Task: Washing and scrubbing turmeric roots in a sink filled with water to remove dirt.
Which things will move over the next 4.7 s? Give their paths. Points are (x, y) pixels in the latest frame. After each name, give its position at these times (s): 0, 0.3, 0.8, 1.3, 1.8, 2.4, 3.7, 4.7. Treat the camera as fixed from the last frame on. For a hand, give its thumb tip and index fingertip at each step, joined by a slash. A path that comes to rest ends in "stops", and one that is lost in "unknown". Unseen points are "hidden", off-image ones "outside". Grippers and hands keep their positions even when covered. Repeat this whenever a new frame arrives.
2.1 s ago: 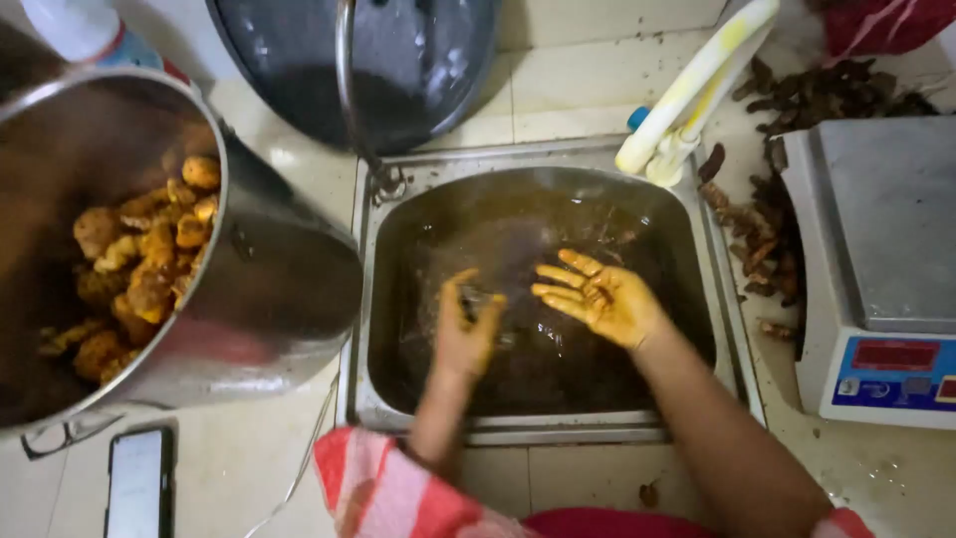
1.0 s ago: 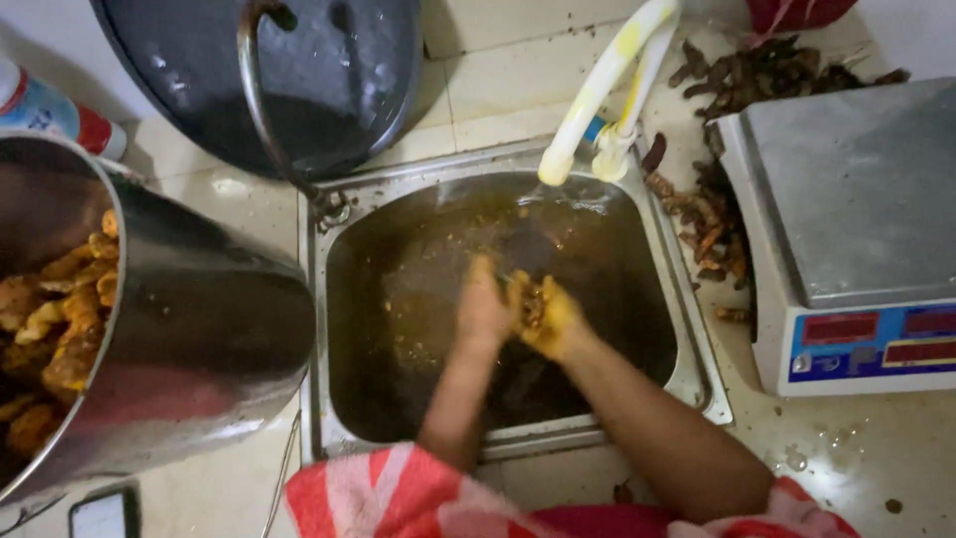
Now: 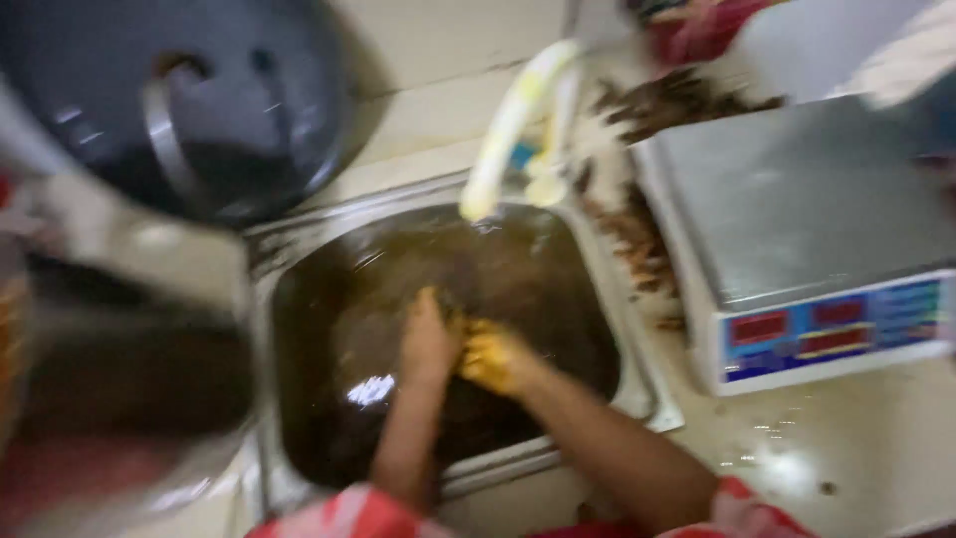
steel wool scrubber: (451, 309) (412, 312) (483, 285) hidden hidden (396, 311) hidden (489, 344)
few small turmeric pieces: (472, 347) (507, 318) (499, 317) (490, 317) (480, 316) (485, 322) (486, 305) hidden
left hand: (460, 316)/(432, 294) (410, 323)/(395, 310) (496, 301)/(474, 283) (486, 310)/(477, 303) (422, 325)/(396, 312) (420, 339)/(380, 312) (398, 342)/(381, 315) (504, 358)/(468, 345)
right hand: (474, 320)/(478, 331) (504, 308)/(498, 304) (501, 303)/(496, 315) (502, 305)/(487, 316) (488, 296)/(462, 307) (491, 306)/(475, 312) (493, 302)/(478, 296) (488, 326)/(474, 327)

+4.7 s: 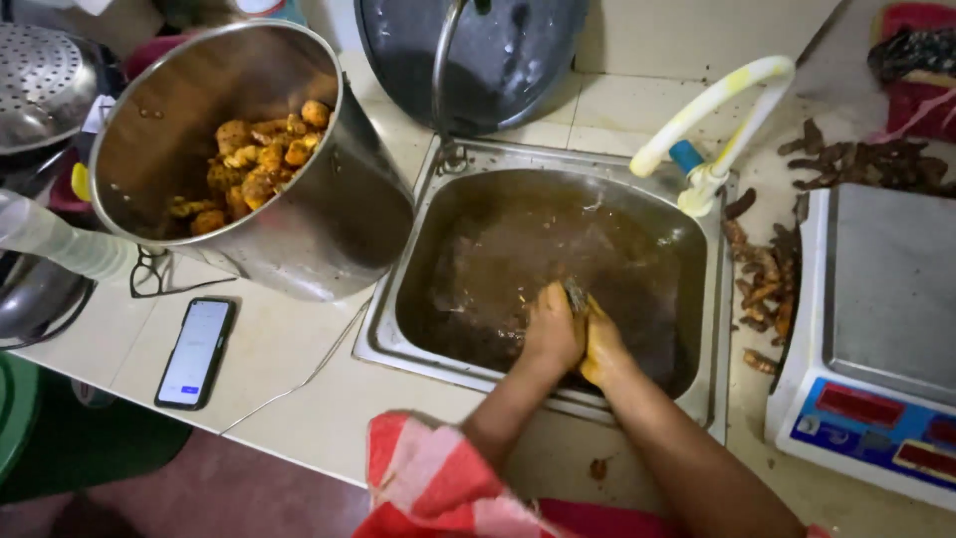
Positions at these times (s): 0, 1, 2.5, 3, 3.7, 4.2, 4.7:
steel wool scrubber: (575, 296) (570, 262) (498, 236) (598, 273) (532, 295) (561, 265) (557, 268)
few small turmeric pieces: hidden hidden (582, 276) (545, 266) (588, 281) (565, 307) (571, 289)
left hand: (582, 313)/(557, 289) (572, 281)/(557, 255) (505, 255)/(483, 230) (590, 292)/(581, 275) (530, 266)/(521, 278) (563, 277)/(550, 264) (559, 273)/(543, 251)
right hand: (581, 285)/(567, 280) (569, 266)/(556, 273) (589, 263)/(567, 253) (601, 268)/(574, 269) (598, 270)/(592, 262) (562, 292)/(557, 281) (567, 290)/(559, 281)

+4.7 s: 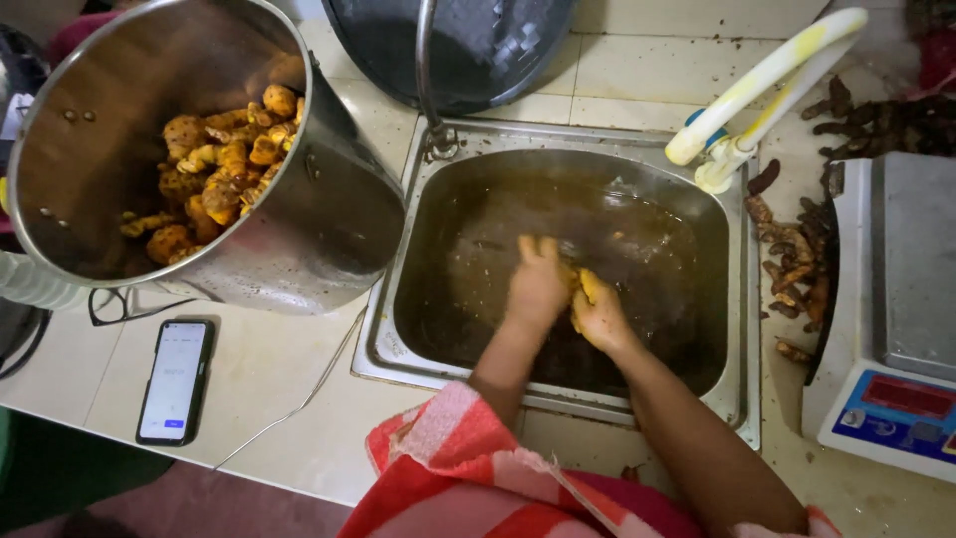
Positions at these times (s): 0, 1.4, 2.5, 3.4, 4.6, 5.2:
steel wool scrubber: (568, 269) (581, 258) (589, 269) (552, 240) (533, 237) (569, 277)
left hand: (570, 274)/(550, 250) (578, 269)/(578, 244) (579, 286)/(585, 255) (548, 259)/(542, 224) (527, 260)/(524, 231) (559, 296)/(561, 270)

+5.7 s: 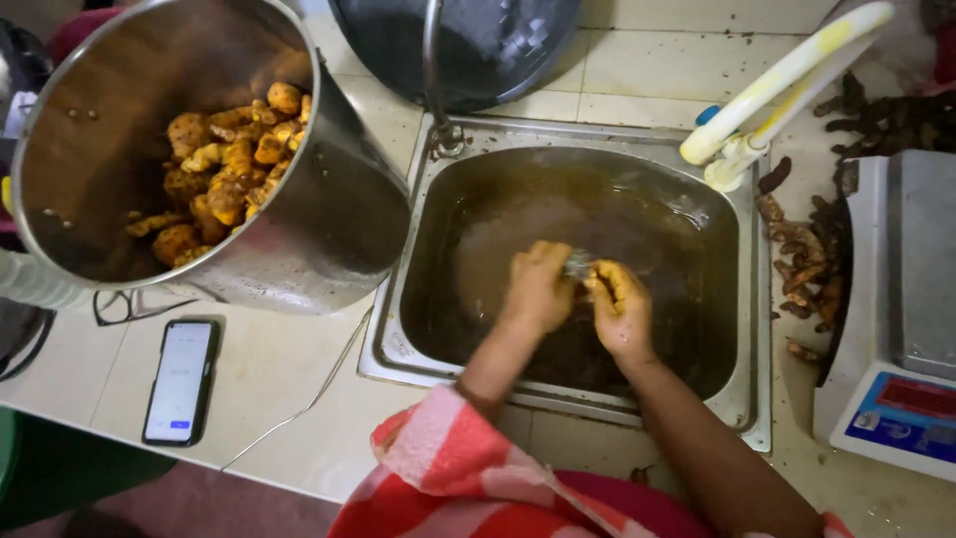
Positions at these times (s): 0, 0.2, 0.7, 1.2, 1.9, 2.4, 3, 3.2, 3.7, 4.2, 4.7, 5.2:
steel wool scrubber: (577, 266) (583, 266) (601, 265) (526, 282) (392, 199) (622, 303) (676, 314) (644, 292) (671, 316) (558, 265) hidden hidden
few small turmeric pieces: (595, 278) (592, 270) (607, 292) (607, 269) (593, 281) (602, 283) (611, 284) (612, 286) (613, 289) (601, 288) hidden hidden
left hand: (575, 280)/(574, 262) (506, 284)/(490, 264) (603, 279)/(591, 258) (541, 290)/(524, 266) (369, 174)/(392, 162) (632, 323)/(625, 286) (665, 316)/(666, 303) (630, 296)/(628, 290) (654, 322)/(654, 311) (568, 282)/(546, 256) (537, 312)/(516, 271) (529, 305)/(521, 275)
right hand: (594, 278)/(591, 268) (608, 272)/(604, 262) (586, 296)/(589, 279) (619, 273)/(619, 255) (596, 288)/(589, 275) (600, 289)/(598, 280) (615, 309)/(614, 293) (651, 332)/(650, 311) (599, 302)/(600, 277) (597, 295)/(598, 274) (581, 324)/(605, 342) (583, 310)/(571, 312)

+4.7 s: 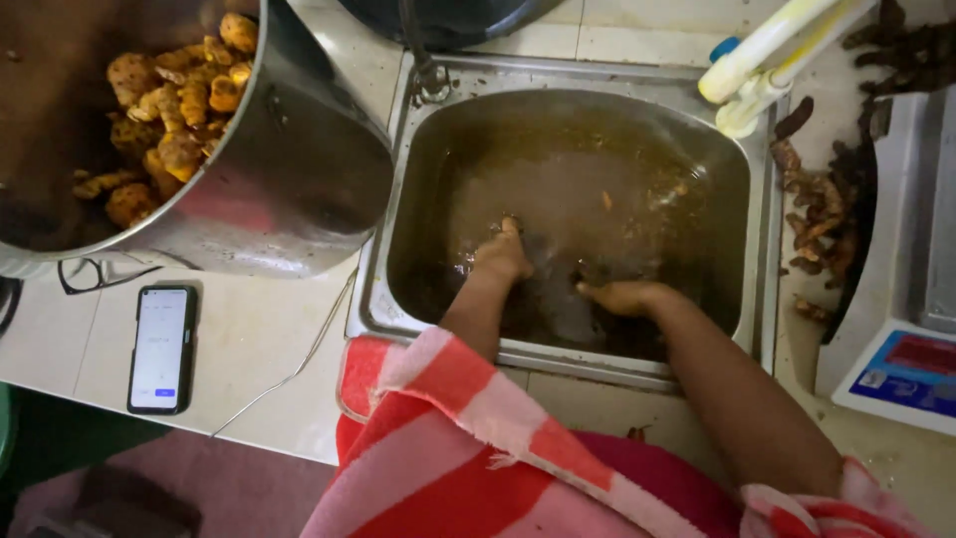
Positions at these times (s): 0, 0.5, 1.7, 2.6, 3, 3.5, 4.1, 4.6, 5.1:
steel wool scrubber: hidden hidden (536, 262) hidden hidden (544, 262) (567, 237) (591, 210) (575, 182)
handful of turmeric roots: hidden (585, 298) (581, 269) hidden hidden (582, 274) (604, 244) (599, 252) (585, 246)
left hand: (529, 271)/(506, 228) (520, 264)/(512, 232) (557, 247)/(555, 249) (523, 258)/(499, 240) (562, 269)/(564, 279) (551, 251)/(556, 262) (533, 251)/(522, 244) (595, 225)/(583, 207) (579, 200)/(570, 197)
right hand: (574, 283)/(598, 300) (576, 270)/(563, 272) (623, 217)/(583, 253) (622, 253)/(615, 233) (576, 259)/(593, 284) (598, 228)/(581, 248) (602, 231)/(599, 226) (595, 219)/(575, 232) (595, 221)/(577, 244)

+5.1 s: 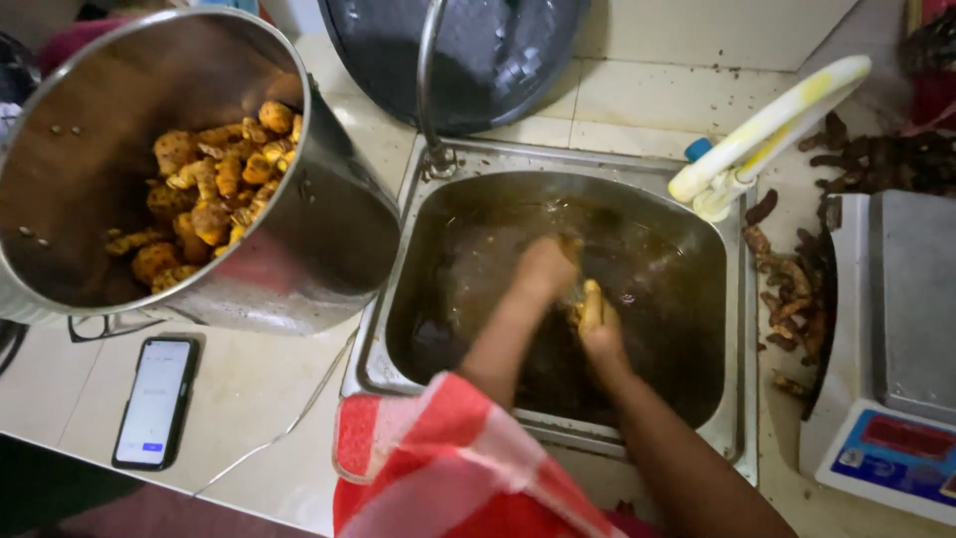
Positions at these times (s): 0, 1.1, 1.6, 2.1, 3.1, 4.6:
steel wool scrubber: (569, 250) hidden (524, 284) (517, 263) (567, 302) (556, 264)
left hand: (572, 267)/(564, 263) (551, 262)/(536, 249) (542, 276)/(531, 264) (533, 265)/(508, 249) (588, 312)/(585, 293) (557, 263)/(545, 261)
right hand: (587, 286)/(570, 307) (547, 316)/(554, 292) (596, 285)/(566, 311) (615, 281)/(579, 305) (606, 279)/(583, 281) (581, 289)/(566, 284)

